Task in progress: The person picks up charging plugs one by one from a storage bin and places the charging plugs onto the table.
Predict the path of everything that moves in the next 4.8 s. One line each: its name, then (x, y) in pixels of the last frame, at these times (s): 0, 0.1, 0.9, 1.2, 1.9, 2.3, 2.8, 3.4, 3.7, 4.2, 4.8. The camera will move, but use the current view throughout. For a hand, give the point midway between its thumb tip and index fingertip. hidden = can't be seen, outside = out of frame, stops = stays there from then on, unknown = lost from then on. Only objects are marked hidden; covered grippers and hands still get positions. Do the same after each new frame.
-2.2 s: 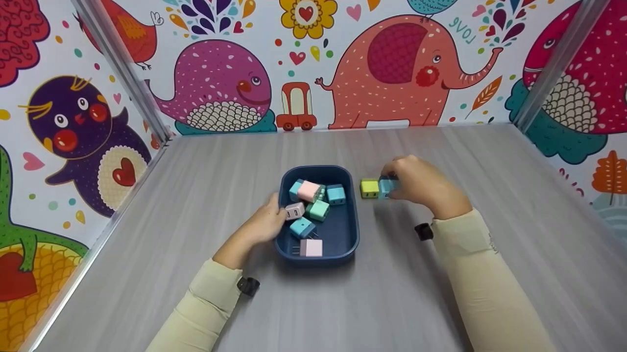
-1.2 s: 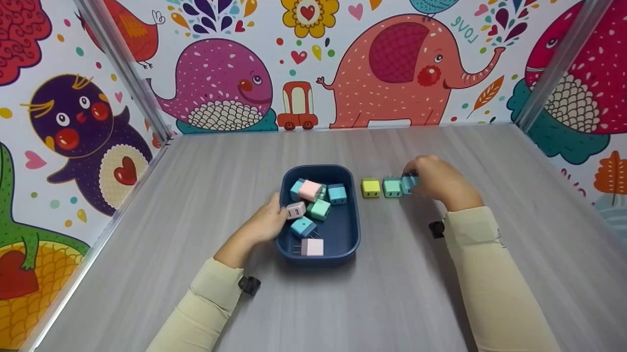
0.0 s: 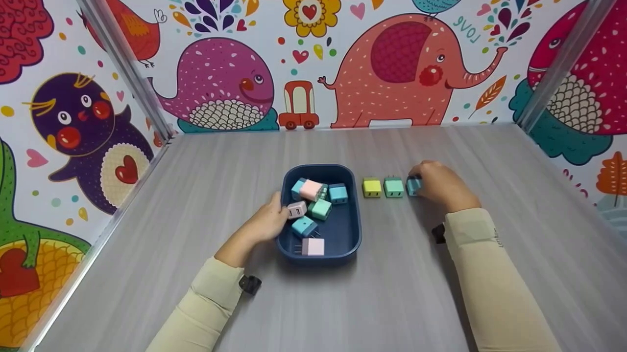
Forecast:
right hand: (412, 189) (412, 189) (410, 190) (410, 190) (411, 190) (412, 189) (407, 184) (383, 182) (370, 185) (345, 201) (318, 237)

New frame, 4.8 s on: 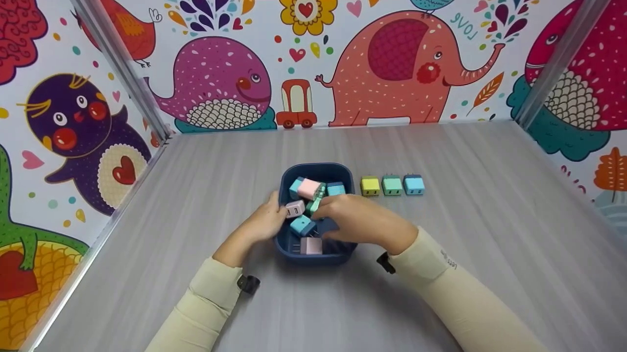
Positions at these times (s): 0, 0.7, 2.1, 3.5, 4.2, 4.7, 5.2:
pink charging plug: (312, 245) (311, 245) (329, 236) stops
right hand: (317, 236) (312, 249) (327, 238) (328, 239) (329, 229) stops

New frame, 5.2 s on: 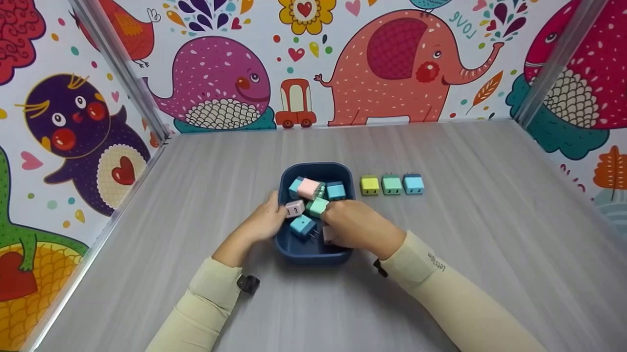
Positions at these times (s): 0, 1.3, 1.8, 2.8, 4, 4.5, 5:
pink charging plug: (328, 235) (339, 214) (359, 200) (404, 176) (438, 180) (435, 183) (433, 184)
right hand: (328, 233) (336, 221) (354, 206) (399, 183) (432, 183) stops

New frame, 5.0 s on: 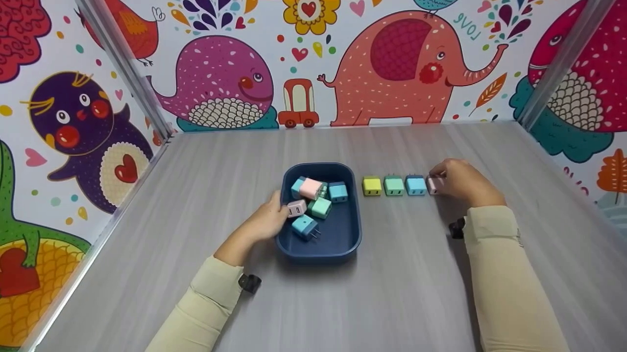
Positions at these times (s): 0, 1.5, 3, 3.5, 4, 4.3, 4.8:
right hand: (430, 186) (431, 186) (430, 180) (422, 172) (410, 170) (397, 172) (379, 180)

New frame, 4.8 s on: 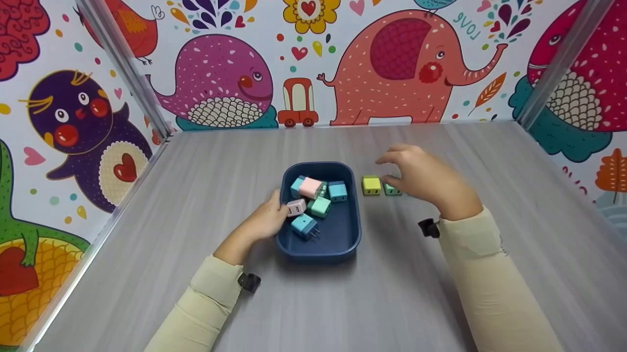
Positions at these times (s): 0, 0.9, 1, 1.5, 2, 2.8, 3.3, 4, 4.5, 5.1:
green charging plug: (320, 206) (320, 206) (320, 206) (320, 206) (316, 206) (324, 210) (326, 217) (328, 226) stops
right hand: (379, 179) (335, 216) (333, 219) (323, 225) (321, 225) (328, 232) (320, 227) (324, 228) (327, 231) (325, 233)

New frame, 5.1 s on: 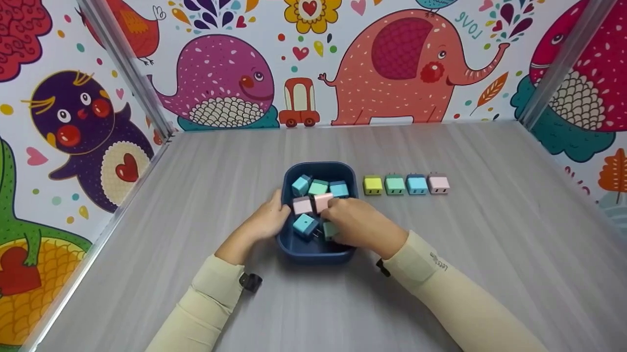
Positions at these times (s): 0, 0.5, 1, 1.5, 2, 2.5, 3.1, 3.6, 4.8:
green charging plug: (329, 230) (329, 228) (331, 219) (351, 199) (393, 172) (435, 165) (463, 168) (466, 174) (460, 182)
right hand: (327, 233) (326, 231) (327, 224) (345, 205) (388, 180) (428, 174) (456, 175) (459, 181) (454, 188)

